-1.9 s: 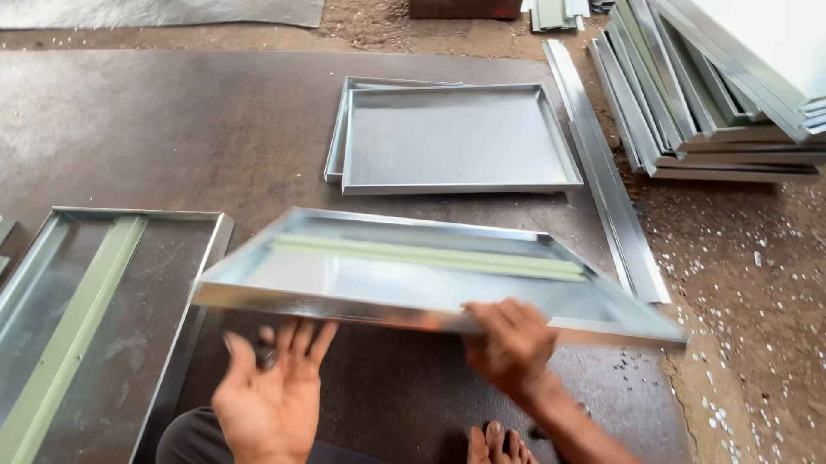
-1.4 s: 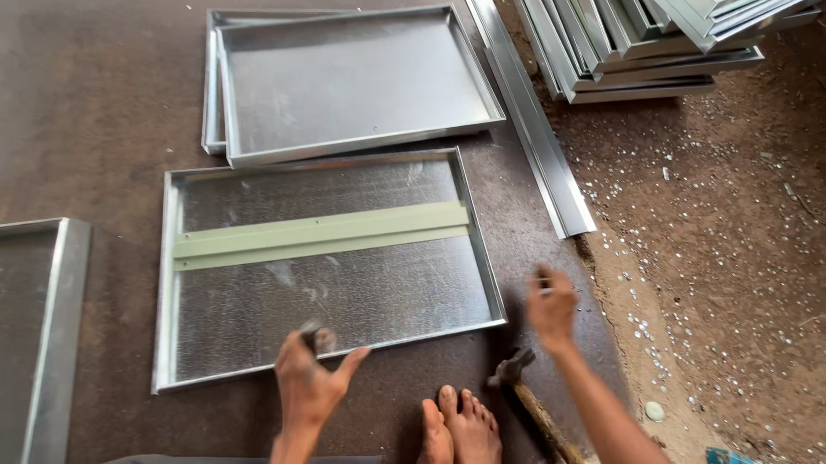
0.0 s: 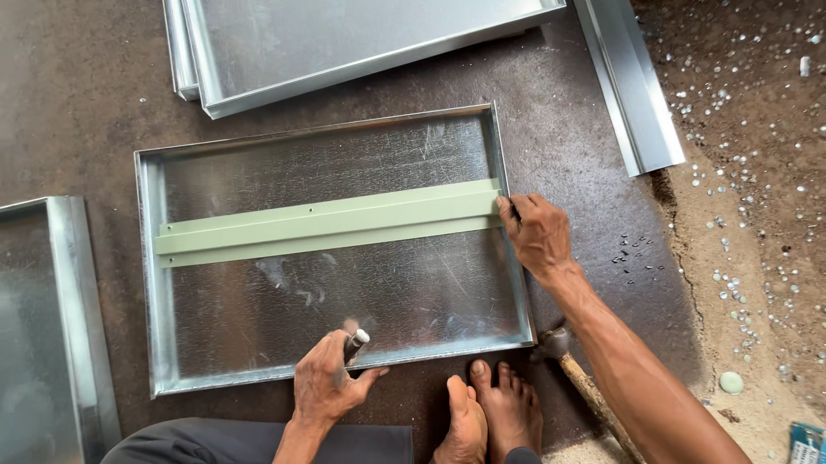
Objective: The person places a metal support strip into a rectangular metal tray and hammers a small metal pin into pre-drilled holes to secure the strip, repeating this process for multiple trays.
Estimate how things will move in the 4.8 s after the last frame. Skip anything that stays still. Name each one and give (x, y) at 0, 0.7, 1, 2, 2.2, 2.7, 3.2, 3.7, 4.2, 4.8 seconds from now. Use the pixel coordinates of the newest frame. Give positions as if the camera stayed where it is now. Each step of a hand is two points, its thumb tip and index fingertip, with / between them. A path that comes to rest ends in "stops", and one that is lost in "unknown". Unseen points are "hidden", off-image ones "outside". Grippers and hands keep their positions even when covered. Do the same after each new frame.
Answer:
wooden-handled hammer: (587, 389) (594, 381) (529, 245) (529, 236) (730, 248) (607, 339) (622, 367) (622, 367) (598, 372) (630, 275)
steel punch: (354, 344) (457, 161) (451, 149) (441, 152) (444, 166) (452, 182) (509, 317) (508, 323) (539, 315) (501, 185)
left hand: (386, 370)/(353, 344) (473, 165)/(464, 146) (463, 159)/(454, 146) (458, 159)/(442, 149) (455, 160)/(443, 153) (464, 186)/(459, 184) (518, 335)/(505, 320) (513, 341)/(504, 324) (525, 321)/(527, 310) (502, 198)/(507, 178)
right hand: (497, 200)/(509, 206) (615, 419)/(632, 411) (545, 289)/(548, 305) (530, 292)/(537, 312) (559, 275)/(561, 302) (625, 388)/(631, 389) (633, 241)/(641, 232) (511, 212)/(506, 198) (600, 391)/(623, 367) (616, 355)/(599, 345)

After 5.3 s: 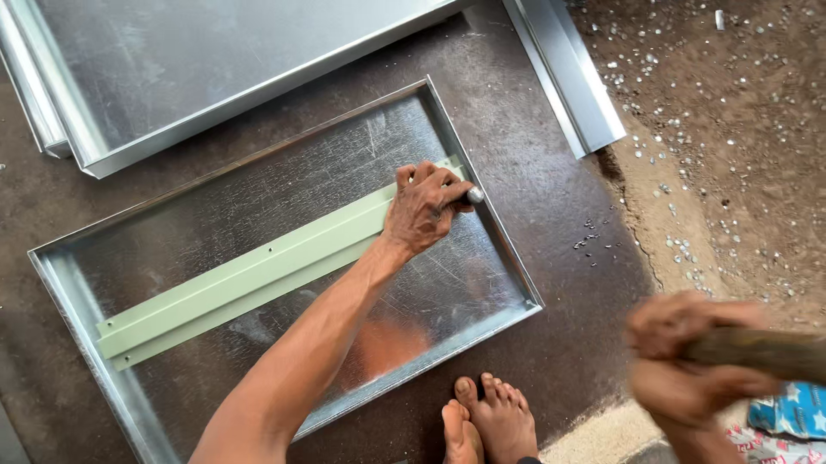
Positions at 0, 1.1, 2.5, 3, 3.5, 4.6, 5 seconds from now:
metal tray with green support strip: (287, 281) (287, 281) (250, 256) (292, 289) stops
wooden-handled hammer: (761, 352) (505, 280) outside (575, 383) (402, 347) (515, 423) (412, 279)
steel punch: (470, 196) (412, 154) (156, 283) (363, 353) (368, 359) (332, 228) (333, 233)
left hand: (468, 207)/(477, 194) (421, 163)/(416, 147) (237, 362)/(175, 331) (377, 382)/(351, 383) (376, 382)/(349, 376) (323, 250)/(323, 221) (329, 246)/(324, 223)
right hand: (717, 355)/(661, 351) (535, 347)/(535, 324) (320, 280)/(311, 252) (585, 401)/(610, 373) (492, 359)/(490, 356) (533, 383)/(508, 363) (462, 343)/(476, 360)

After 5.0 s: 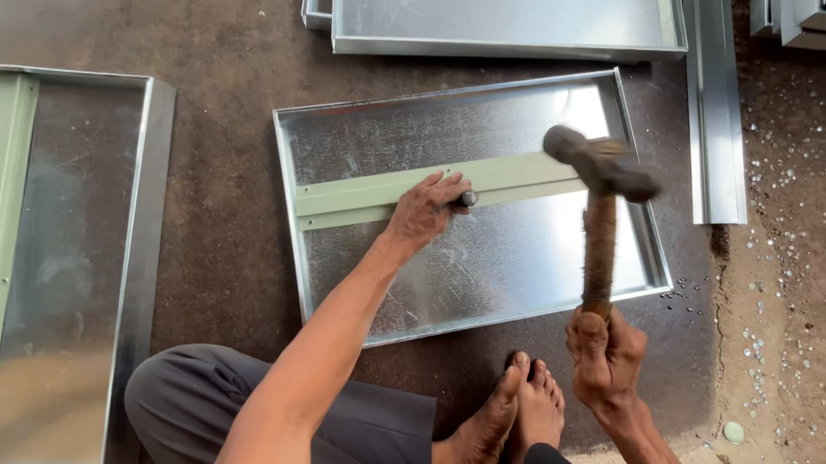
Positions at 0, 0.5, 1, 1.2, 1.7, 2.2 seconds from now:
metal tray with green support strip: (467, 206) (467, 206) (467, 206) (467, 206) (467, 206) (225, 305)
wooden-handled hammer: (599, 238) (758, 305) (762, 295) (541, 315) (584, 381) hidden
steel punch: (465, 198) (427, 136) (429, 135) (434, 139) (502, 357) (502, 357)
left hand: (467, 205)/(472, 185) (433, 139)/(423, 119) (429, 140)/(425, 121) (429, 143)/(426, 132) (469, 350)/(467, 317) outside
right hand: (583, 322)/(573, 348) (675, 323)/(628, 316) (669, 289)/(622, 280) (551, 377)/(548, 356) (588, 389)/(608, 362) unknown

